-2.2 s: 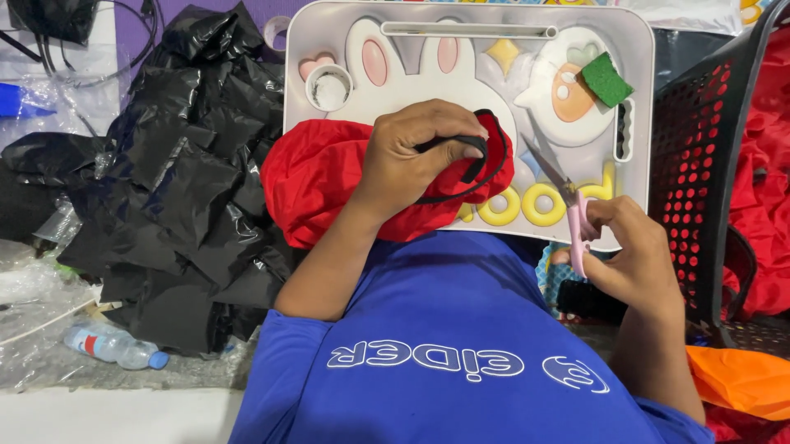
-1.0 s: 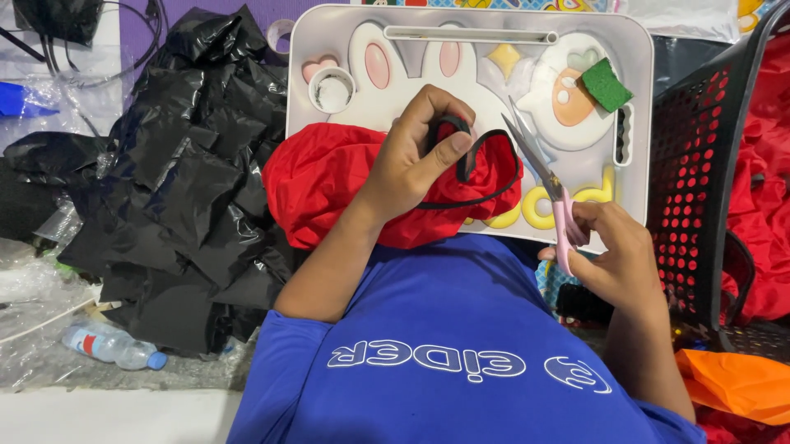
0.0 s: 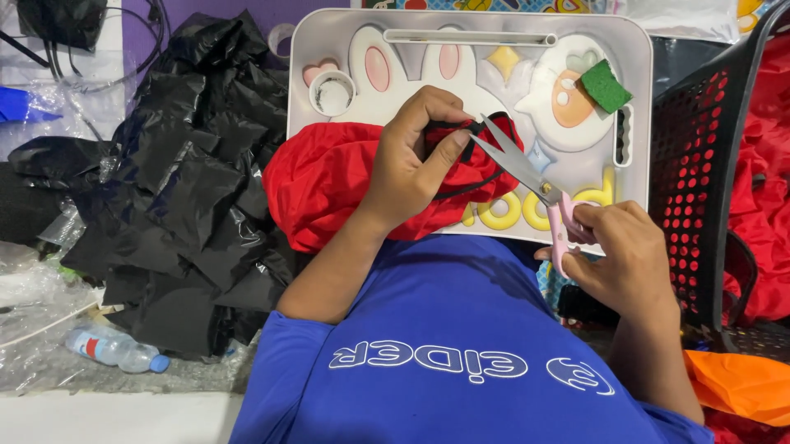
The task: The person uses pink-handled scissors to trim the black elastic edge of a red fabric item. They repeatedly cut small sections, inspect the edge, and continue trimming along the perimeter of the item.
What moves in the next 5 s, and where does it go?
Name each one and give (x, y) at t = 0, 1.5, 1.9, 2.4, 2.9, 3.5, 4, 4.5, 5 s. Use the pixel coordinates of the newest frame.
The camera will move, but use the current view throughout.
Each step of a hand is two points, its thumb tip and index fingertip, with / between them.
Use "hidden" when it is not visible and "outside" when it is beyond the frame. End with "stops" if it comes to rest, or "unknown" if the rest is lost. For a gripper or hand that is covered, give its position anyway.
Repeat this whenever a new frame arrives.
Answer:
pink-handled scissors: (547, 190) (547, 192) (560, 192) (556, 186) (546, 188) (547, 191) (549, 191) (545, 192) (570, 182)
left hand: (463, 133)/(464, 124) (469, 138)/(472, 134) (470, 138)/(473, 135) (465, 138)/(461, 136) (468, 142)/(471, 138) (471, 142)/(469, 140) (472, 139)/(477, 134) (476, 142)/(481, 137) (473, 134)/(485, 126)
right hand: (535, 251)/(578, 225) (545, 250)/(576, 229) (546, 257)/(582, 232) (561, 235)/(589, 221) (553, 240)/(576, 224) (562, 235)/(582, 231) (547, 252)/(575, 230) stops

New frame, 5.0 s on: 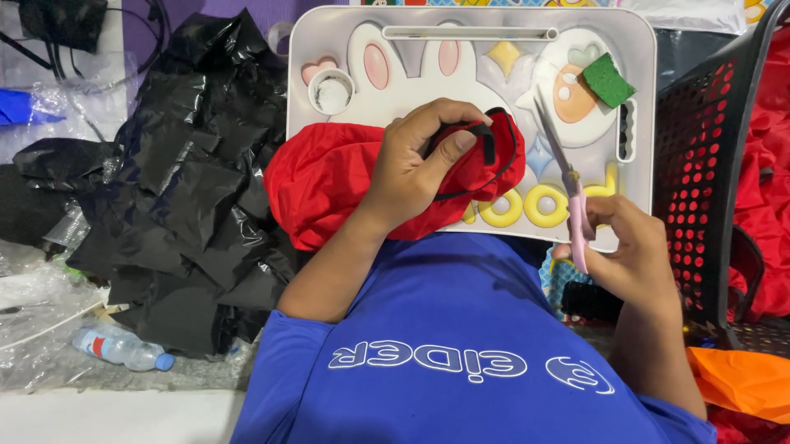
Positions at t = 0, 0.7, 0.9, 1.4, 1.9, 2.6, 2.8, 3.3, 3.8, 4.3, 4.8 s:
pink-handled scissors: (571, 179) (561, 177) (562, 177) (569, 177) (544, 178) (541, 176) (545, 178) (567, 184) (570, 184) (545, 196) (549, 192)
left hand: (470, 132)/(483, 124) (480, 140)/(470, 100) (479, 135)/(478, 98) (466, 118)/(466, 107) (454, 111)/(455, 103) (461, 121)/(463, 113) (462, 123)/(465, 110) (470, 134)/(453, 119) (470, 138)/(449, 123) (463, 136)/(449, 136) (463, 134)/(449, 138)
right hand: (551, 250)/(578, 216) (538, 248)/(564, 212) (537, 245)/(565, 214) (543, 237)/(583, 218) (540, 225)/(570, 210) (545, 217)/(578, 214) (544, 222)/(580, 216) (548, 244)/(588, 218) (553, 241)/(592, 224) (570, 240)/(589, 235) (581, 230)/(591, 226)

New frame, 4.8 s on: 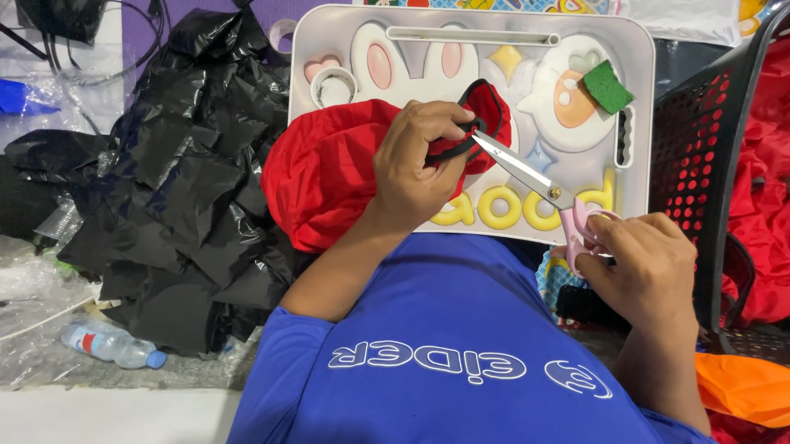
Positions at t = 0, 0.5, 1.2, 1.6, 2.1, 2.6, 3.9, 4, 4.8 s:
pink-handled scissors: (555, 192) (565, 192) (570, 166) (579, 161) (583, 151) stops
red fabric item with black elastic edge: (363, 166) (362, 169) (362, 171) (373, 170) (384, 175) (447, 178) (451, 169) (456, 188) (489, 150)
left hand: (470, 134)/(457, 137) (464, 134)/(461, 121) (472, 137)/(462, 127) (491, 141)/(494, 134) (525, 168)/(536, 167) (462, 118)/(475, 115) (465, 186)/(473, 184) (445, 180)/(475, 179) (374, 58)/(423, 48)
right hand: (581, 233)/(592, 229) (574, 241)/(597, 231) (576, 213)/(596, 195) (588, 211)/(602, 212) (522, 194)/(543, 171) (612, 155)/(597, 138) (559, 149)/(558, 154) (559, 148)/(564, 142) (639, 158)/(629, 165)

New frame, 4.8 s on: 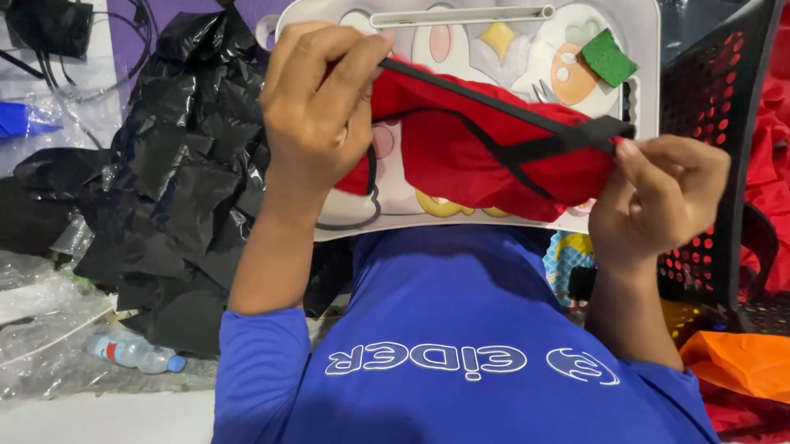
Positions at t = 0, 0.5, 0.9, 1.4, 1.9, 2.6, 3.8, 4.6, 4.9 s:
red fabric item with black elastic edge: (469, 142) (462, 146) (459, 151) (469, 159) (461, 158) (454, 159) (454, 157) (461, 166) (454, 164)
left hand: (337, 55)/(384, 40) (405, 100)/(424, 95) (371, 95)/(391, 94) (394, 108)/(411, 91) (428, 125)/(429, 141) (410, 110)/(426, 115) (378, 149)/(375, 167) (338, 128)/(341, 157) (329, 130)/(331, 157)
right hand: (635, 137)/(623, 145) (554, 176)/(570, 148) (558, 175)/(567, 193) (559, 163)/(579, 190) (608, 154)/(600, 168) (552, 148)/(551, 148) (602, 151)/(592, 166) (599, 102)/(595, 120) (590, 85)/(586, 107)

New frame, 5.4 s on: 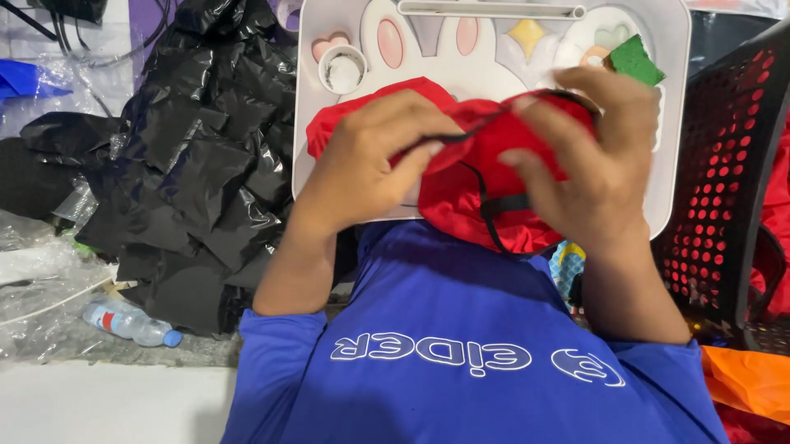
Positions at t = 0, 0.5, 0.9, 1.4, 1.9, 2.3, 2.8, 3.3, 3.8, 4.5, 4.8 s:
red fabric item with black elastic edge: (475, 164) (477, 149) (477, 152) (465, 126) (462, 124) (482, 131) (488, 159) (475, 161) (482, 156) (480, 142) (469, 135)
left hand: (438, 144)/(461, 132) (383, 136)/(385, 153) (371, 126)/(383, 138) (354, 99)/(356, 90) (427, 149)/(431, 162) (428, 153)/(422, 167) (410, 124)/(414, 138) (385, 101)/(381, 136) (438, 128)/(438, 122) (362, 124)/(366, 146) (293, 112)/(311, 130)
right hand: (503, 141)/(524, 99) (612, 138)/(593, 143) (624, 143)/(612, 150) (473, 207)/(458, 170) (561, 136)/(562, 144) (629, 136)/(621, 162) (585, 150)/(580, 155) (567, 158)/(568, 156) (549, 115)/(570, 109) (622, 112)/(611, 129) (650, 140)/(628, 145)

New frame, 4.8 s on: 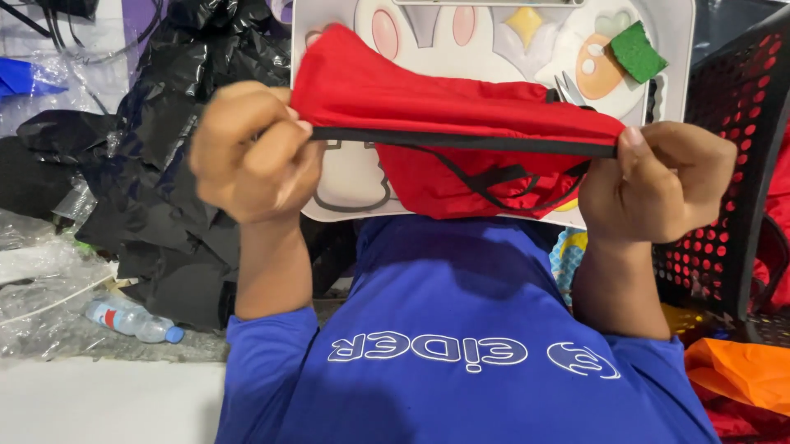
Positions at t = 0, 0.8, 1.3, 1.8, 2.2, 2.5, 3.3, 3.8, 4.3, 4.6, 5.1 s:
red fabric item with black elastic edge: (463, 128) (477, 148) (476, 148) (467, 146) (483, 151) (487, 155) (489, 128) (498, 147) (487, 151) (483, 152) (452, 131)
left hand: (281, 107)/(299, 126) (398, 102)/(403, 107) (343, 64)/(326, 112) (344, 47)/(331, 93) (442, 72)/(434, 93) (484, 118)/(488, 100) (334, 96)/(356, 122) (369, 91)/(373, 112) (337, 92)/(337, 121) (349, 108)/(362, 100) (468, 137)/(478, 126)
right hand: (651, 131)/(628, 136) (630, 122)/(625, 122) (640, 114)/(636, 119) (621, 120)/(618, 118) (584, 116)/(593, 94) (546, 99)/(556, 105) (689, 150)/(676, 162) (675, 117)/(675, 130) (673, 115)/(673, 134) (663, 117)/(667, 132) (488, 147)/(505, 136)

